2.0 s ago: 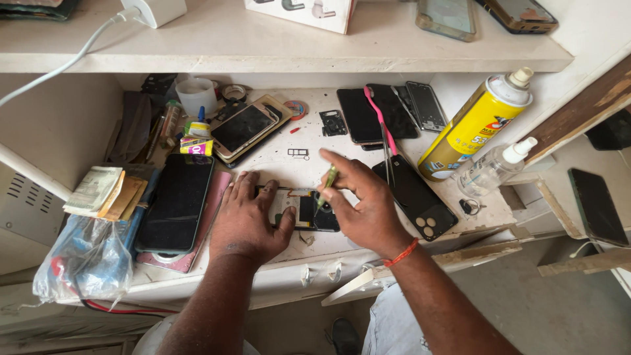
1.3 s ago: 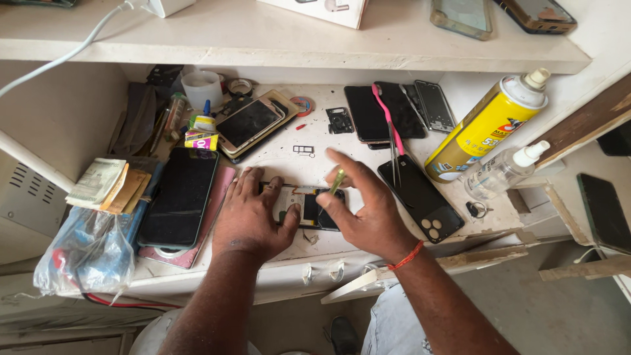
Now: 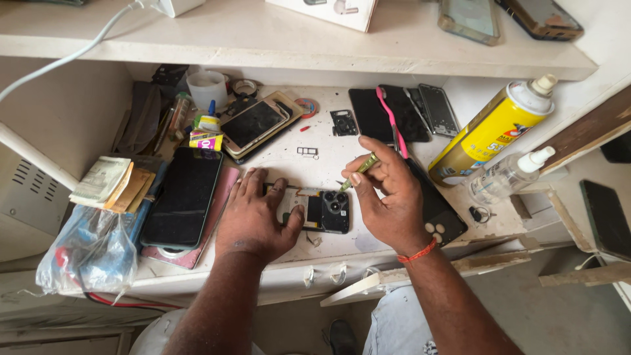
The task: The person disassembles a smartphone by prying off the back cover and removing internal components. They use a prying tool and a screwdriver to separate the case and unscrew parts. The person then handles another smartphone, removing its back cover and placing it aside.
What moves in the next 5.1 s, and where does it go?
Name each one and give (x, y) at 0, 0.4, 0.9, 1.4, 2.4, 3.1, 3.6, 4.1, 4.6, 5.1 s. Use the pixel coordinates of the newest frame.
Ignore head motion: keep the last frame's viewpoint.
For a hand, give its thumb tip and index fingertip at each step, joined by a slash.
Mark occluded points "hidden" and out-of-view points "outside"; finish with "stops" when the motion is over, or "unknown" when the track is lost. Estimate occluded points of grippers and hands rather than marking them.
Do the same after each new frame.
right hand: (355, 177)/(363, 141) (364, 175)/(377, 140) (360, 181)/(371, 146) (353, 182)/(367, 144) (349, 181)/(349, 144) (353, 179)/(357, 140) (349, 183)/(353, 150) (355, 175)/(354, 145) (353, 184)/(357, 146) (354, 177)/(358, 142)

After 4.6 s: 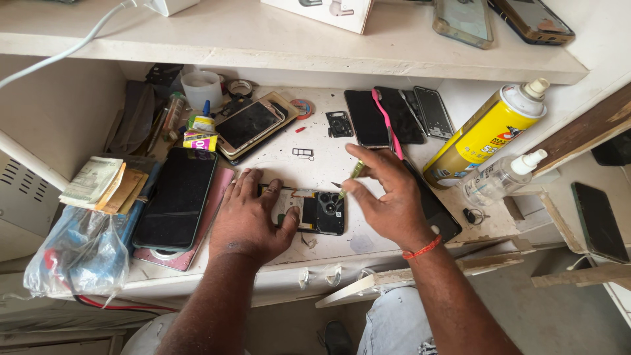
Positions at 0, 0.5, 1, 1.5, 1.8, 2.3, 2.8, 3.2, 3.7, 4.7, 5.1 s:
yellow-green precision screwdriver: (352, 177) (351, 176) (354, 178) (359, 180) (359, 177) (356, 178) (351, 175) (356, 174) (371, 170) (366, 173) (362, 172)
right hand: (348, 185)/(353, 147) (350, 179)/(354, 143) (352, 178)/(358, 142) (347, 185)/(375, 144) (350, 185)/(380, 143) (349, 186)/(365, 148) (348, 180)/(354, 146) (355, 178)/(363, 144) (374, 168)/(385, 136) (367, 176)/(374, 144) (356, 179)/(367, 145)

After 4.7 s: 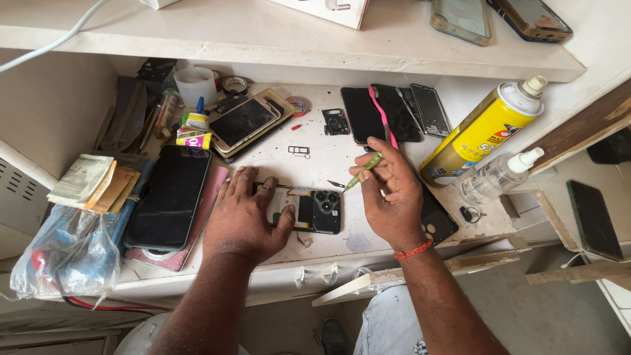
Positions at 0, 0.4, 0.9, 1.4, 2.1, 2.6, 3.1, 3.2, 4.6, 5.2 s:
yellow-green precision screwdriver: (363, 172) (358, 170) (355, 168) (359, 170) (365, 170) (392, 171) (369, 188) (366, 184) stops
black motherboard cover with camera lenses: (321, 211) (321, 211) (321, 211) (321, 211) (321, 211) (321, 211) (321, 211) (321, 211) (372, 192) (420, 202)
right hand: (364, 174)/(370, 141) (352, 177)/(363, 142) (348, 176)/(358, 137) (352, 173)/(362, 137) (364, 174)/(378, 137) (383, 170)/(407, 161) (362, 192)/(364, 183) (347, 213)/(348, 186) (379, 217)/(381, 178) (418, 226)/(431, 188)

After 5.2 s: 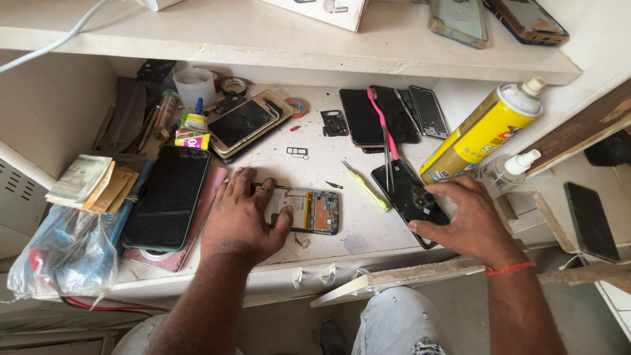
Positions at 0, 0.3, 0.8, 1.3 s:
right hand: (416, 227)/(429, 189) (415, 223)/(441, 192) (400, 215)/(430, 193) (399, 206)/(425, 183)

